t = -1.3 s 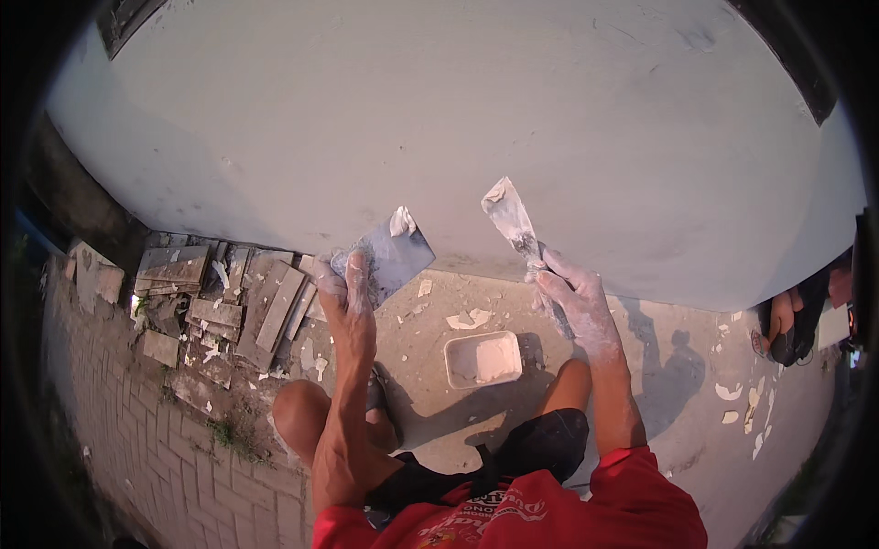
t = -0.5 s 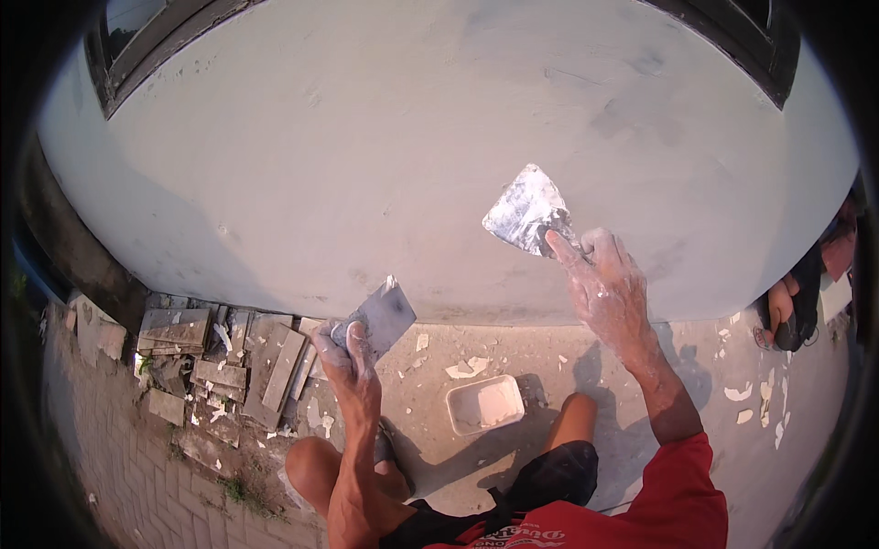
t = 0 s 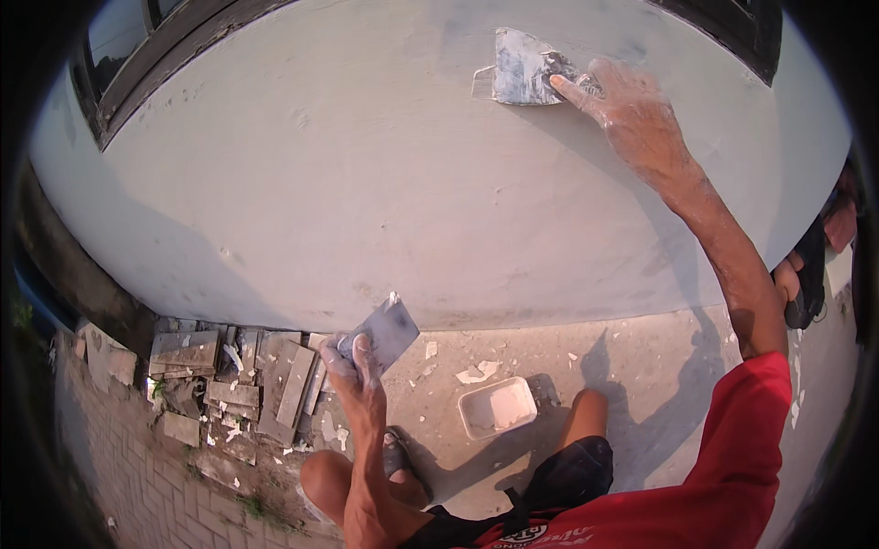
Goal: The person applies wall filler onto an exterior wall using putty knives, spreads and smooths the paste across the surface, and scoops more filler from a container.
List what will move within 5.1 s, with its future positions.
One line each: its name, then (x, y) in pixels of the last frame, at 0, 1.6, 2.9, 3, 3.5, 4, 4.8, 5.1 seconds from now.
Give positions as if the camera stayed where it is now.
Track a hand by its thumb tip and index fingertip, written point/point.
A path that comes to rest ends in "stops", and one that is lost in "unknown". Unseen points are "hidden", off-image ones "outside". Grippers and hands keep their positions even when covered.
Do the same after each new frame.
putty knife with dark handle: (544, 75) (670, 154) (477, 320) (455, 327) (492, 301) (542, 341) (736, 81) (691, 165)
flat rectangular metal scraper blade: (385, 336) (390, 339) (408, 342) (398, 348) (412, 323) (410, 269) (316, 163) (211, 438)
left hand: (360, 339)/(352, 341) (363, 340)/(357, 344) (371, 339)/(374, 334) (375, 340)/(377, 335) (380, 333)/(380, 336) (382, 294)/(368, 295) (200, 261)/(229, 179) (178, 445)/(180, 440)
right hand: (605, 103)/(563, 80) (665, 167)/(674, 147) (494, 333)/(479, 309) (484, 341)/(465, 321) (509, 325)/(500, 313) (570, 344)/(557, 363) (788, 111)/(771, 126) (713, 168)/(683, 174)

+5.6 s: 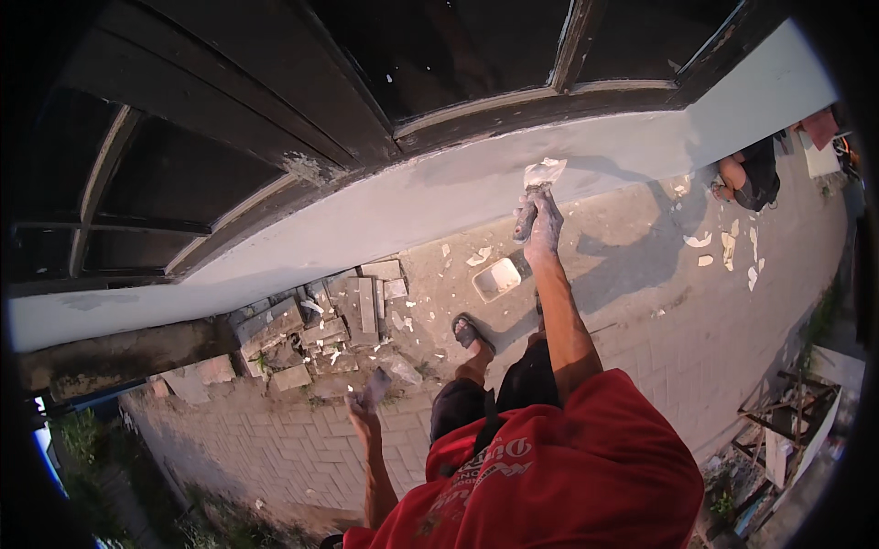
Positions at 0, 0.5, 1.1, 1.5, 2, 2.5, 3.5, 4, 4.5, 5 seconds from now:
putty knife with dark handle: (537, 192) (499, 183) (541, 198) (518, 189) (437, 217) (548, 185) (415, 231) (361, 231) (411, 208) (404, 228)
flat rectangular metal scraper blade: (374, 388) (375, 419) (377, 425) (375, 419) (375, 426) stops
left hand: (366, 393)/(365, 399) (367, 419)/(365, 426) (369, 425)/(365, 432) (366, 422)/(364, 427) (366, 431)/(364, 436) stops
right hand: (537, 194)/(535, 185) (486, 186)/(501, 173) (529, 204)/(537, 189) (508, 198)/(522, 182) (424, 233)/(438, 210) (536, 198)/(544, 183) (410, 250)/(418, 227) (350, 239)/(373, 218) (407, 217)/(405, 206) (391, 239)/(397, 222)

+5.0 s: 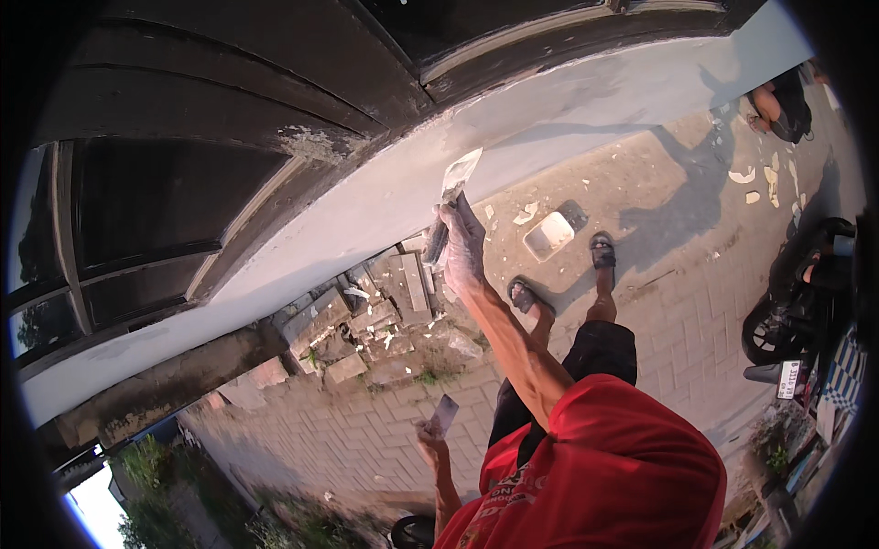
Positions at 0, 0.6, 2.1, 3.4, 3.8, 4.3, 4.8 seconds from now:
putty knife with dark handle: (450, 195) (529, 220) (624, 79) (621, 115) (636, 96) (690, 81) (604, 145)
flat rectangular metal scraper blade: (442, 416) (454, 401) (616, 367) (625, 360) (621, 357) (618, 354) (625, 360)
left hand: (434, 419)/(432, 427) (448, 402)/(445, 408) (617, 379)/(616, 386) (625, 372)/(625, 378) (621, 368)/(621, 375) (620, 365)/(619, 372) (626, 373)/(625, 379)
right hand: (437, 209)/(441, 189) (541, 230)/(537, 217) (650, 88)/(652, 81) (624, 114)/(632, 124) (643, 91)/(646, 106) (704, 81)/(698, 98) (606, 139)/(613, 150)

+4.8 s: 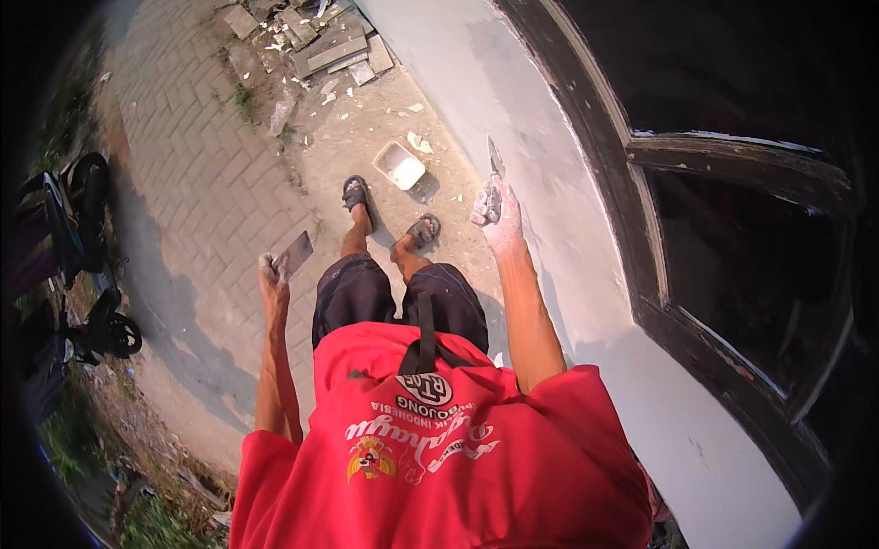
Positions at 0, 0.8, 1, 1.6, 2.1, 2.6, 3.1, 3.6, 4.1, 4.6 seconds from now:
putty knife with dark handle: (494, 176) (544, 183) (554, 191) (578, 259) (441, 218) (461, 246) (506, 193) (515, 205) (515, 192) (531, 172)
flat rectangular metal scraper blade: (294, 255) (290, 254) (290, 252) (295, 237) (378, 212) (366, 193) (331, 210) (339, 229) (335, 243) (333, 244)
left hand: (283, 261)/(277, 263) (280, 260)/(274, 261) (279, 258)/(274, 259) (285, 239)/(279, 241) (356, 202)/(354, 200) (343, 210)/(333, 204) (318, 228)/(316, 218) (322, 234)/(318, 231) (321, 245)/(314, 243) (320, 245)/(313, 243)
right hand: (501, 177)/(491, 185) (555, 193)/(540, 196) (566, 203)/(551, 204) (582, 274)/(565, 266) (468, 244)/(463, 216) (479, 270)/(471, 265) (501, 210)/(487, 201) (510, 216)/(504, 220) (512, 202)/(505, 199) (526, 196)/(521, 195)

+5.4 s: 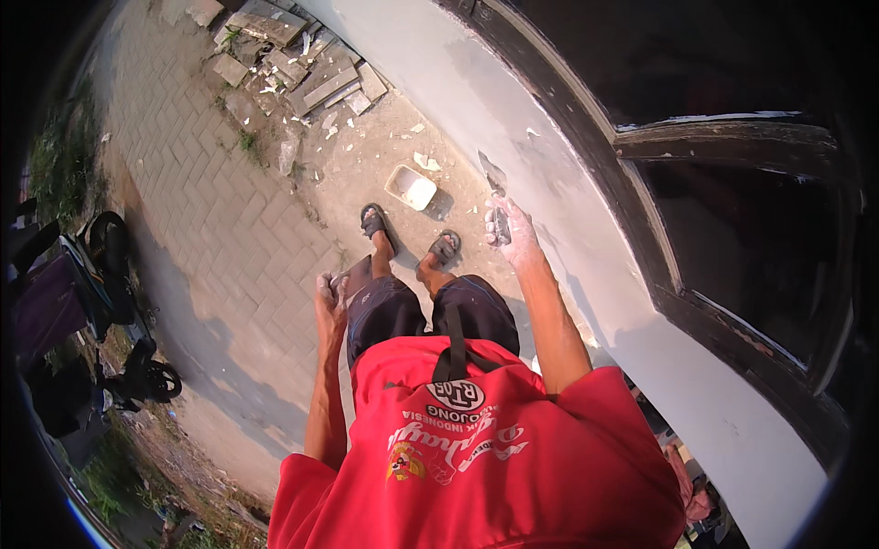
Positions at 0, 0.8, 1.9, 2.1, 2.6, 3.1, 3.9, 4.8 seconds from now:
putty knife with dark handle: (497, 194) (517, 170) (560, 199) (567, 208) (573, 272) (476, 266) (463, 271) (442, 304)
flat rectangular metal scraper blade: (354, 277) (352, 279) (349, 279) (349, 278) (371, 259) (420, 254) (397, 265) (385, 287)
left hand: (345, 277)/(340, 279) (343, 280)/(336, 284) (339, 280)/(334, 281) (340, 280)/(333, 282) (353, 258)/(349, 263) (407, 240)/(405, 235) (369, 257)/(370, 254) (372, 303)/(368, 293)
right hand: (502, 197)/(493, 204) (521, 168)/(510, 177) (572, 209)/(557, 209) (578, 221)/(564, 215) (566, 295)/(557, 289) (501, 283)/(494, 262) (473, 297)/(473, 275) (458, 327)/(458, 301)

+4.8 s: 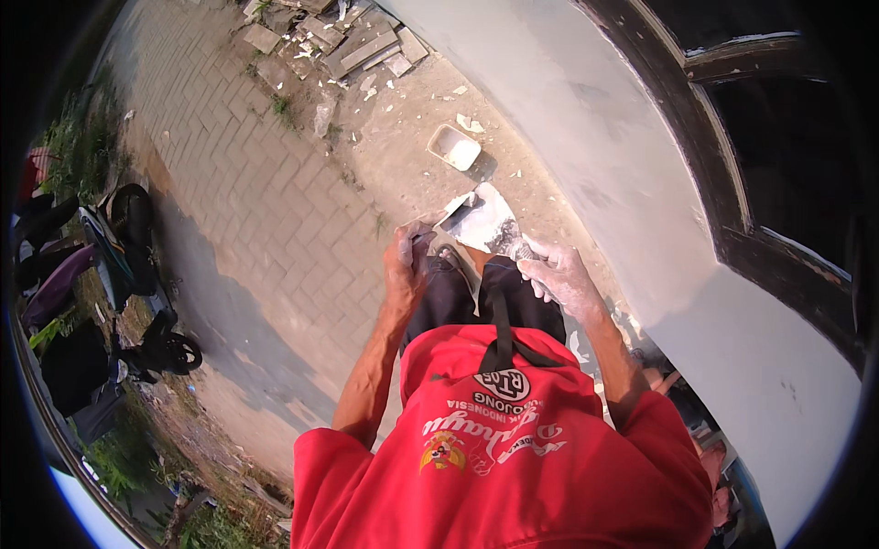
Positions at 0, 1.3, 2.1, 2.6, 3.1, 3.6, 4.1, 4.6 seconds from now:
putty knife with dark handle: (505, 239) (581, 219) (610, 224) (583, 211) (595, 203) (586, 225) (602, 214) (559, 261)
flat rectangular metal scraper blade: (442, 217) (492, 328) (511, 325) (515, 324) (508, 321) (505, 320) (508, 317) (523, 269)
left hand: (425, 236)/(423, 222) (479, 329)/(481, 334) (499, 327)/(499, 332) (501, 326)/(502, 331) (497, 321)/(495, 326) (494, 321)/(493, 326) (496, 318)/(496, 324) (509, 271)/(505, 270)
right hand: (524, 262)/(521, 238) (579, 221)/(577, 223) (612, 229)/(605, 230) (583, 208)/(583, 211) (596, 201)/(596, 203) (592, 225)/(585, 227) (606, 215)/(603, 215) (570, 273)/(565, 260)

